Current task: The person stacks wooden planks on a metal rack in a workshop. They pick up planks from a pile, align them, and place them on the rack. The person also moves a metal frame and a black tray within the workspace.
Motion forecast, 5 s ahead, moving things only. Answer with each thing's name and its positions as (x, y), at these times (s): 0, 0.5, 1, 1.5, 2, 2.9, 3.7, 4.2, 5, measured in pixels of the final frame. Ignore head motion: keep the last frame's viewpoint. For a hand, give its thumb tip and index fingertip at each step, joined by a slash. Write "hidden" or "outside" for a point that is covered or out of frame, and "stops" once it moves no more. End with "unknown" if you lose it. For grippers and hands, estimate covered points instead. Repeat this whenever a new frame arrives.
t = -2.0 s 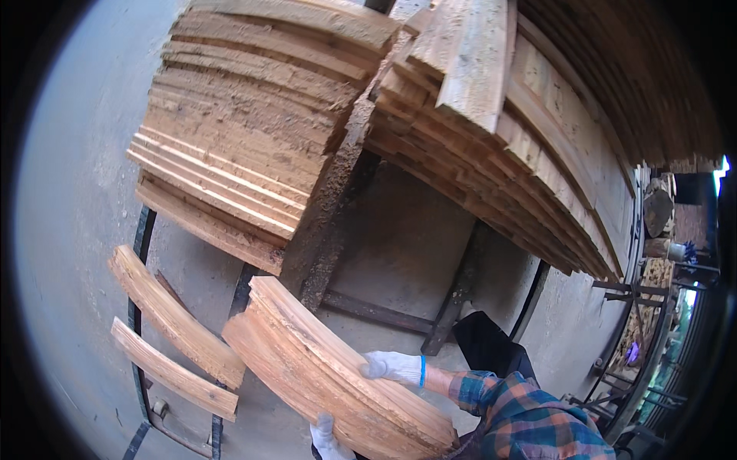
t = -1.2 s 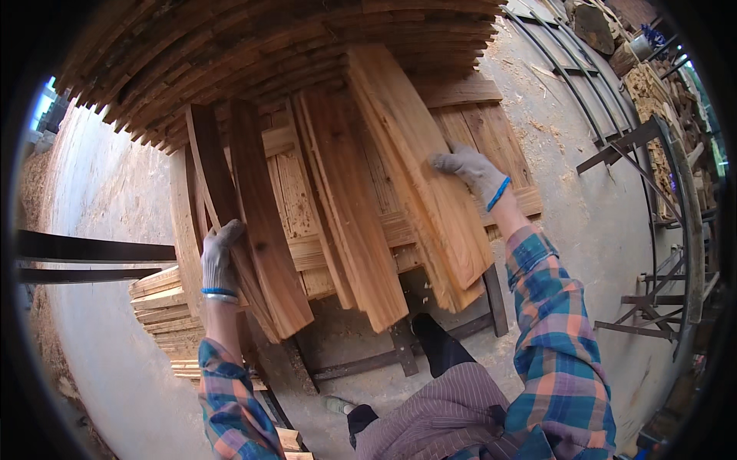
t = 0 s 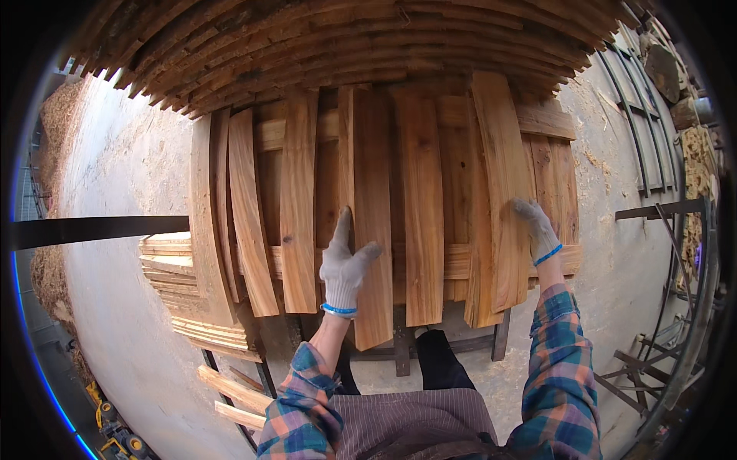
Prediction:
bundle of wooden planks: (374, 207) (332, 213) (331, 212) (336, 208) (329, 213) (323, 215) (360, 206) (330, 215) (361, 205)
left hand: (373, 248)/(343, 213) (215, 250)/(202, 228) (212, 253)/(204, 231) (299, 218)/(264, 188) (294, 228)/(265, 207) (193, 232)/(188, 229) (450, 220)/(409, 186) (259, 244)/(232, 235) (393, 346)/(389, 340)
right hand: (516, 202)/(513, 196) (448, 220)/(453, 211) (417, 224)/(427, 213) (424, 207)/(427, 198) (453, 194)/(443, 196) (398, 195)/(410, 183) (498, 208)/(533, 168) (491, 201)/(525, 162) (466, 187)/(507, 155)

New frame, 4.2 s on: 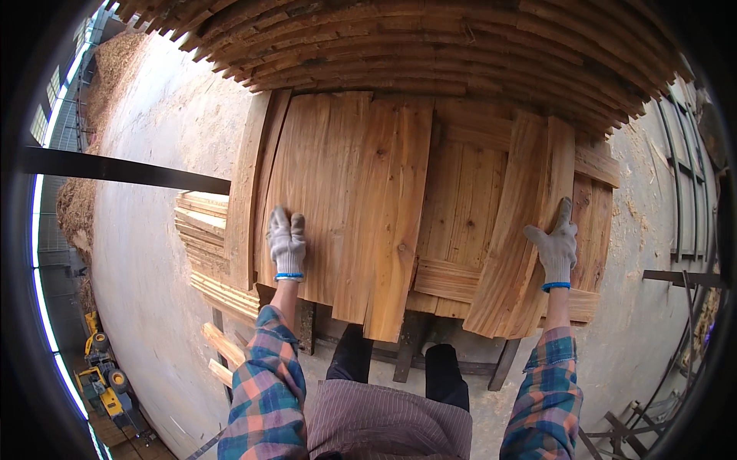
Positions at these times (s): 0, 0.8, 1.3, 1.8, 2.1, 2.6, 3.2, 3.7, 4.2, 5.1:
bundle of wooden planks: (374, 207) (412, 210) (408, 207) (410, 204) (395, 200) (409, 207) (421, 206) (406, 196) stops
narrow grey-tinted wooden plank: (267, 172) (267, 172) (267, 172) (267, 172) (267, 172) (252, 185) (261, 237) (301, 321) (316, 295) (338, 107)
left hand: (300, 217)/(277, 203) (399, 345)/(397, 339) (421, 309)/(431, 310) (431, 318)/(433, 315) (420, 338)/(428, 334) (269, 206)/(237, 192) (256, 264)/(272, 259) (321, 349)/(333, 323) (324, 280)/(331, 280) (322, 228)/(298, 205)
right hand: (529, 231)/(571, 201) (508, 211)/(554, 190) (508, 210)/(532, 189) (489, 212)/(522, 185) (504, 203)/(536, 183) (400, 227)/(439, 194) (548, 217)/(567, 201) (370, 382)/(352, 349) (361, 331)/(356, 295) (372, 143)/(354, 109)

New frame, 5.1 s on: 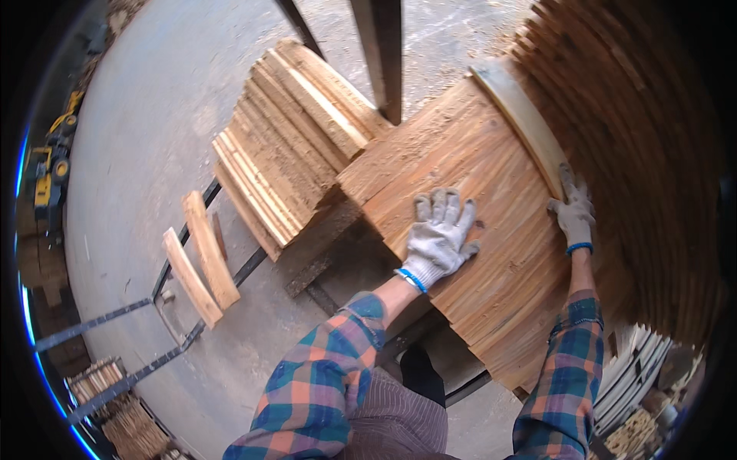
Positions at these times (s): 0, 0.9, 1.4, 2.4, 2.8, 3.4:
narrow grey-tinted wooden plank: (536, 132) hidden hidden (551, 147) stops
small bundle of wooden planks: (208, 251) (208, 251) (209, 252) (396, 235) (475, 225) (505, 231)
left hand: (477, 246)/(469, 201) (207, 299)/(192, 301) (223, 277)/(206, 268) (272, 353)/(302, 327) (335, 344)/(340, 303) (489, 250)/(459, 196)
right hand: (553, 206)/(566, 168) (236, 274)/(253, 248) (208, 265)/(228, 241) (414, 311)/(457, 243) (468, 288)/(511, 237) (554, 263)/(567, 245)

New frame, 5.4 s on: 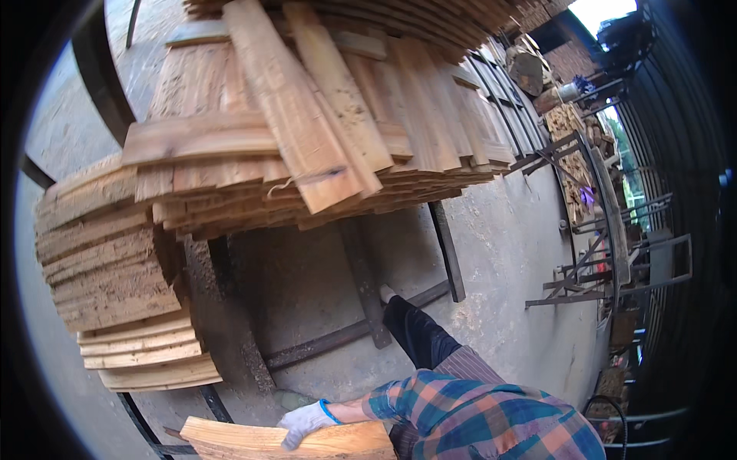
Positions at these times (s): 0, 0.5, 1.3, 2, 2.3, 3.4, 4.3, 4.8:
narrow grey-tinted wooden plank: (276, 33) (276, 33) (276, 33) (276, 33) (276, 33) (276, 33) (307, 48) (342, 44)
bundle of wooden planks: (282, 443) (464, 119) (455, 122) (455, 114) (439, 101) (393, 92) (364, 98) (310, 124)
yellowish wooden plank: hidden hidden hidden hidden (480, 96) (454, 76) (425, 63) hidden
left hand: (309, 438)/(306, 426) (500, 161)/(476, 156) (420, 139)/(419, 139) (426, 140)/(422, 141) (429, 139)/(425, 137) (375, 87)/(350, 84) (360, 64)/(356, 31) (255, 90)/(213, 102)
right hand: (288, 448)/(273, 441) (514, 158)/(476, 133) (481, 115)/(475, 112) (490, 117)/(494, 103) (482, 118)/(485, 106) (478, 115)/(465, 85) (455, 81)/(430, 55) (349, 76)/(358, 50)

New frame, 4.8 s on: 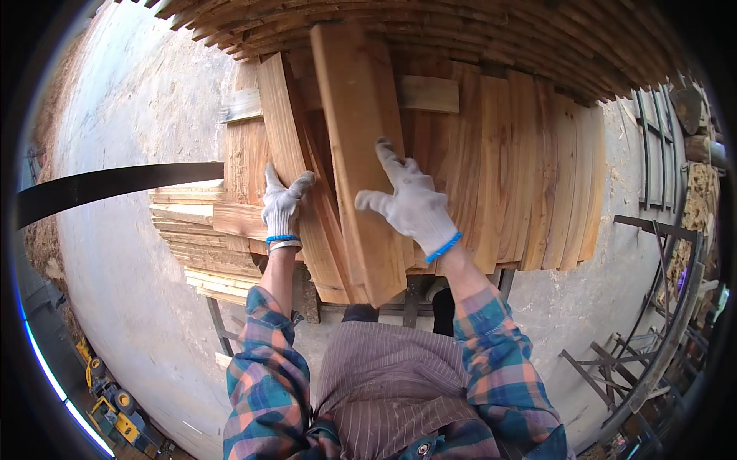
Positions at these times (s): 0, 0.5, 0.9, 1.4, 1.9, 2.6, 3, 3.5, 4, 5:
bundle of wooden planks: (374, 178) (398, 160) (414, 159) (410, 159) (419, 174) (424, 148) stops
reddish wooden plank: hidden (274, 203) (294, 161) (530, 173) (542, 118) (518, 95) (518, 95) (518, 95) hidden hidden
wooden plank: hidden hidden hidden (328, 203) (312, 201) (543, 249) (506, 237) (523, 243) hidden hidden
left hand: (306, 175)/(278, 168) (272, 176)/(266, 173) (292, 206)/(289, 187) (362, 192)/(353, 187) (352, 191)/(350, 193) (457, 285)/(454, 290) (431, 276)/(440, 279) (489, 297)/(486, 303) (579, 288)/(573, 291) (651, 325)/(649, 323)
right hand: (375, 201)/(410, 136) (353, 161)/(387, 122) (272, 183)/(329, 143) (544, 192)/(545, 156) (527, 118)/(516, 97) (544, 257)/(532, 224) (500, 246)/(495, 234) (511, 292)/(519, 271) (645, 432)/(652, 428) (615, 395)/(614, 391)

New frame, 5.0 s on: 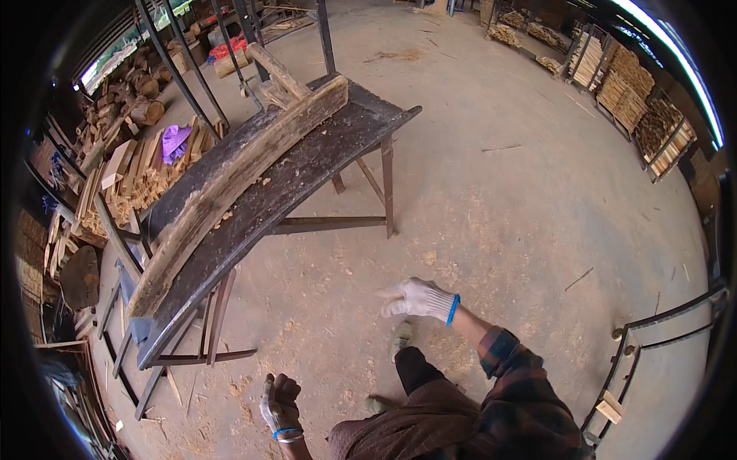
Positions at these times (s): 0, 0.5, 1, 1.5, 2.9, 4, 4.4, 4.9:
black metal tray table: (259, 190) (259, 190) (260, 179) (255, 203) (332, 282) (436, 335) (483, 357) (508, 306)
wooden sawhorse bench: (230, 178) (230, 178) (254, 173) (249, 193) (333, 266) (460, 322) (511, 340) (532, 301)
left hand: (267, 380)/(273, 386) (252, 251)/(257, 257) (192, 287)/(193, 287) (204, 295)/(205, 294) (384, 356)/(379, 349) (503, 372)/(496, 372) (541, 406)/(533, 406) (550, 427)/(538, 420)
right hand: (383, 309)/(374, 291) (372, 167)/(363, 173) (388, 142)/(373, 147) (401, 144)/(390, 153) (407, 120)/(400, 132) (504, 171)/(498, 176) (555, 194)/(543, 203) (573, 198)/(561, 209)

